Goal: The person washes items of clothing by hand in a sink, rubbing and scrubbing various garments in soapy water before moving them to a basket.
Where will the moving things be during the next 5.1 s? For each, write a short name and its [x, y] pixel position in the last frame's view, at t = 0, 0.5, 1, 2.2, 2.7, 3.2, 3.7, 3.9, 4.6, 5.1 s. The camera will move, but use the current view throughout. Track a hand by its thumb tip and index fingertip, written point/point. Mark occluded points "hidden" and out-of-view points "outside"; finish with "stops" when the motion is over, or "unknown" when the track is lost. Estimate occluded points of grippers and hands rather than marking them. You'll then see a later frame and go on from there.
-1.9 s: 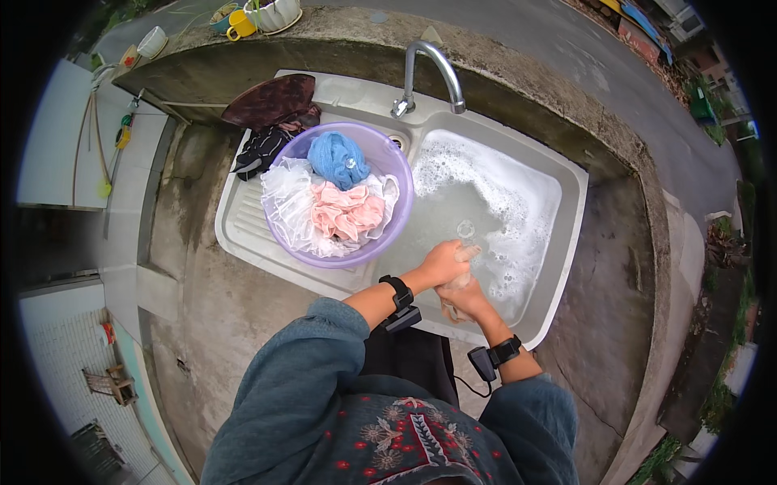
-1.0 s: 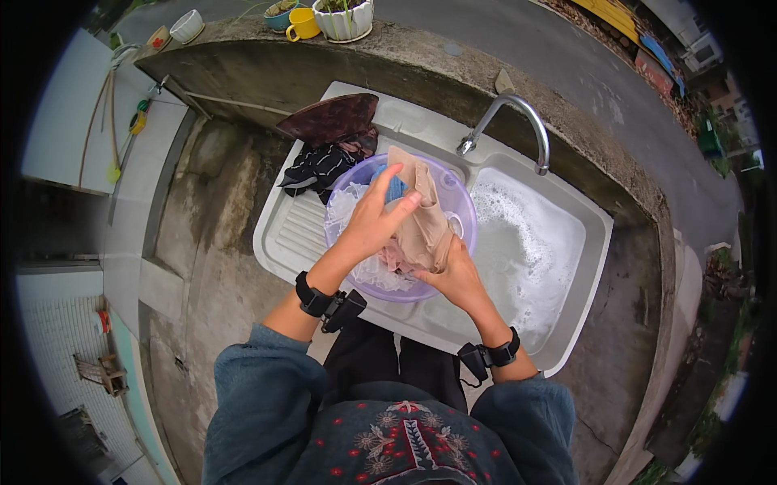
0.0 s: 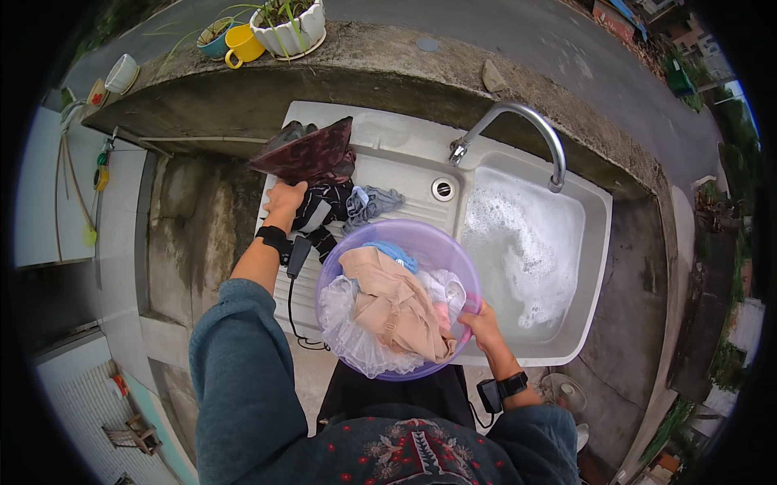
maroon and gray hat: [308, 152] [309, 151] [302, 152] [529, 271] [525, 268] [526, 296] stops
black striped shirt: [318, 209] [318, 209] [318, 209] [315, 191] [315, 184] [455, 191] [535, 240] [529, 248] [521, 235] [521, 235]
small gray-blue cloth: [371, 204] [371, 204] [371, 204] [371, 204] [371, 204] [371, 204] [371, 204] [378, 200] [342, 213] [516, 359]
left hand: [305, 186]/[284, 179] [264, 159]/[242, 172] [254, 160]/[262, 166] [315, 229]/[296, 168] [307, 191]/[296, 164] [440, 222]/[459, 185] [347, 212]/[358, 176] [353, 229]/[380, 188] [318, 223]/[319, 202] [507, 369]/[500, 349]
right hand: [461, 317]/[460, 297] [461, 301]/[458, 302] [461, 295]/[470, 279] [562, 285]/[563, 273] [520, 262]/[521, 254] [493, 203]/[464, 191] [572, 258]/[565, 250] [559, 260]/[553, 258] [530, 258]/[529, 253] [551, 274]/[550, 267]

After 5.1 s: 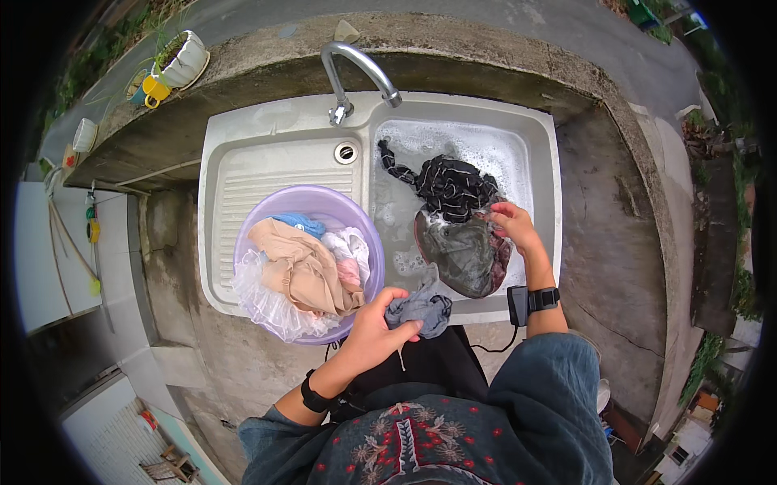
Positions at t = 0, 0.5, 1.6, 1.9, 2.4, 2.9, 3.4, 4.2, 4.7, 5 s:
maroon and gray hat: [463, 251] [463, 251] [446, 256] [449, 246] [463, 246] [499, 269] [481, 252] [437, 246] [467, 239] [494, 238]
small gray-blue cloth: [420, 308] [409, 217] [409, 217] [409, 217] [435, 211] [464, 204] [496, 197] [456, 223] stops
left hand: [418, 323]/[410, 301] [443, 289]/[426, 248] [407, 263]/[384, 247] [419, 259]/[420, 260] [431, 245]/[432, 253] [477, 251]/[472, 261] [428, 247]/[424, 252] [459, 256]/[433, 248] [460, 258]/[453, 248] [453, 267]/[445, 250]
right hand: [492, 214]/[492, 208] [487, 237]/[475, 206] [460, 217]/[460, 212] [435, 243]/[417, 231] [478, 234]/[478, 231] [501, 227]/[498, 217] [490, 208]/[487, 201] [477, 241]/[475, 237] [505, 202]/[501, 205] [523, 179]/[516, 180]

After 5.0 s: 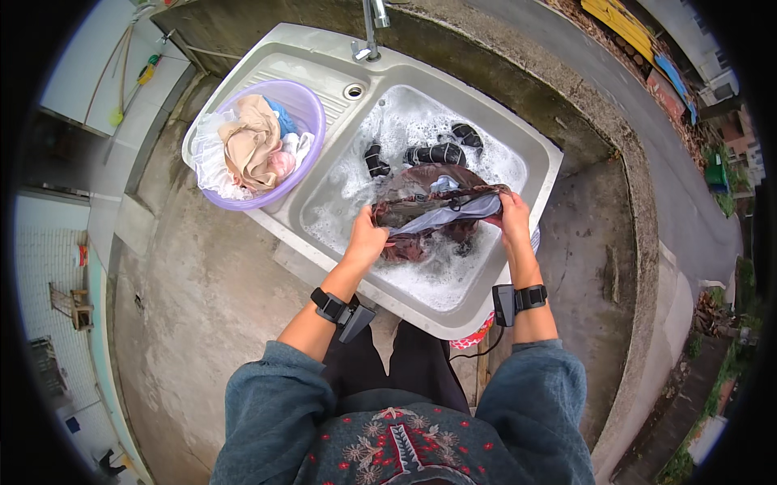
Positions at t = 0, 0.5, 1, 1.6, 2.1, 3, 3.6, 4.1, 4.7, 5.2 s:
maroon and gray hat: [432, 212] [416, 209] [412, 199] [410, 209] [406, 222] [455, 201] [420, 189] [413, 182] [396, 203] [397, 209]
left hand: [383, 232]/[385, 211] [352, 203]/[349, 180] [399, 260]/[388, 220] [382, 219]/[370, 223] [380, 228]/[380, 232] [417, 182]/[418, 193] [342, 176]/[335, 177] [412, 215]/[414, 198] [394, 241]/[377, 205] [388, 223]/[383, 220]
right hand: [501, 191]/[494, 190] [475, 185]/[477, 184] [418, 256]/[421, 221] [442, 236]/[446, 230] [415, 232]/[426, 227] [432, 223]/[444, 204] [467, 200]/[463, 207] [436, 221]/[430, 216] [415, 257]/[414, 237] [414, 239]/[422, 232]

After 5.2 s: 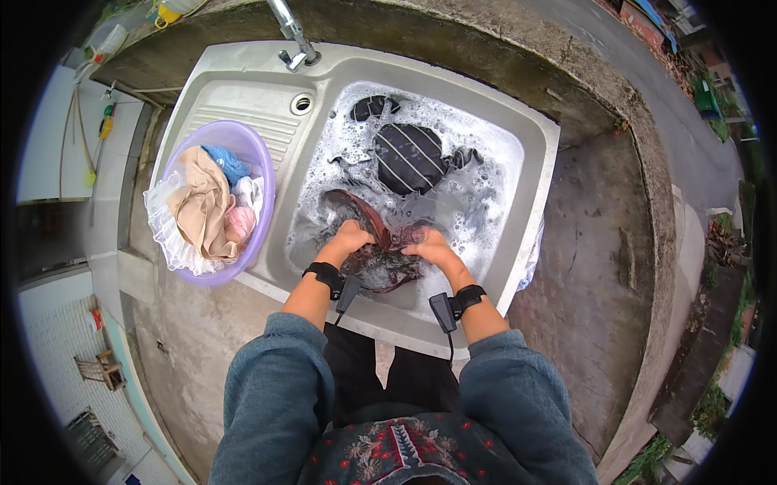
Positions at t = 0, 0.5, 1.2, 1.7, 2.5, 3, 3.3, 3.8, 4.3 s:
maroon and gray hat: [379, 245] [440, 304] [448, 224] [424, 195] stops
black striped shirt: [408, 156] [408, 156] [408, 156] [375, 168] [369, 210] [377, 278] [394, 320] [404, 291] [390, 292]
left hand: [379, 239]/[373, 235] [376, 223]/[369, 212] [333, 220]/[320, 220] [356, 212]/[336, 198] [357, 273]/[357, 249] [354, 255]/[352, 247] [344, 262]/[343, 243] [400, 243]/[403, 215] [418, 270]/[398, 248]
right hand: [409, 251]/[416, 238] [480, 228]/[487, 227] [422, 250]/[424, 227] [419, 292]/[418, 287] [397, 258]/[397, 247] [431, 249]/[437, 239] [477, 246]/[486, 236] [443, 255]/[458, 202] [419, 239]/[432, 232]

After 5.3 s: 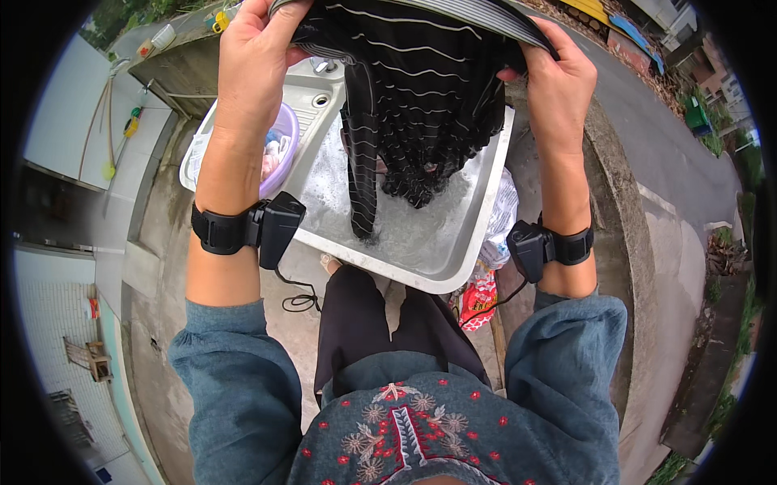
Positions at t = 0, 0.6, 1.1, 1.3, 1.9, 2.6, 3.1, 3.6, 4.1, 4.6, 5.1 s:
black striped shirt: [419, 97] [396, 188] [399, 198] [402, 203] [390, 189] [394, 129] [402, 193] [400, 206] [393, 188] [385, 104] [410, 189]
left hand: [296, 4]/outside [376, 192]/[379, 185] [387, 223]/[387, 217] [379, 229]/[379, 227] [342, 175]/[341, 172] [311, 77]/[313, 72] [383, 215]/[385, 175] [379, 230]/[380, 201] [352, 191]/[336, 159] [306, 107]/[292, 50] [378, 198]/[377, 161]
right hand: [523, 37]/[515, 18] [417, 200]/[418, 187] [415, 228]/[415, 221] [417, 232]/[420, 227] [452, 170]/[444, 162] [481, 84]/[474, 72] [429, 205]/[424, 169] [418, 220]/[411, 198] [444, 188]/[438, 171] [477, 65]/[456, 45] [433, 190]/[429, 171]

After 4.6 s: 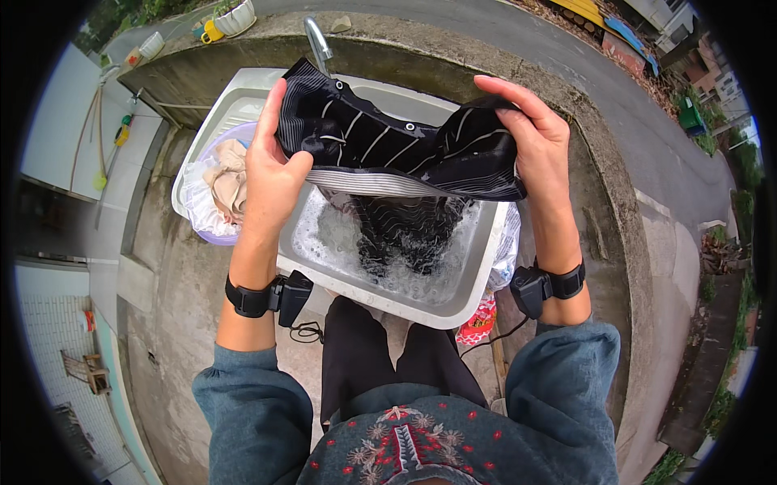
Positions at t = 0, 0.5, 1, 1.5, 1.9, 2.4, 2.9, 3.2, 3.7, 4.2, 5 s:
purple plastic basin: [231, 184] [231, 184] [231, 184] [231, 184] [231, 184] [231, 184] [231, 184] [239, 181] [227, 178] [198, 169] [199, 168]
black striped shirt: [398, 158] [412, 218] [410, 228] [406, 213] [406, 206] [364, 178] [397, 176] [400, 173] [359, 151] [272, 120] [278, 154]
left hand: [305, 155]/[285, 84] [378, 228]/[376, 188] [377, 250]/[386, 221] [410, 224]/[409, 195] [370, 154]/[376, 156] [322, 117]/[332, 110] [348, 234]/[339, 212] [276, 229]/[296, 236] [218, 233]/[225, 227] [182, 218]/[187, 216] [288, 142]/[270, 121]
right hand: [503, 113]/[482, 88] [435, 218]/[430, 197] [415, 248]/[413, 222] [409, 196]/[412, 178] [423, 238]/[439, 199] [393, 208]/[401, 201] [445, 170]/[460, 168] [433, 171]/[449, 174] [381, 143]/[398, 142] [293, 113]/[307, 108] [283, 194]/[290, 165]

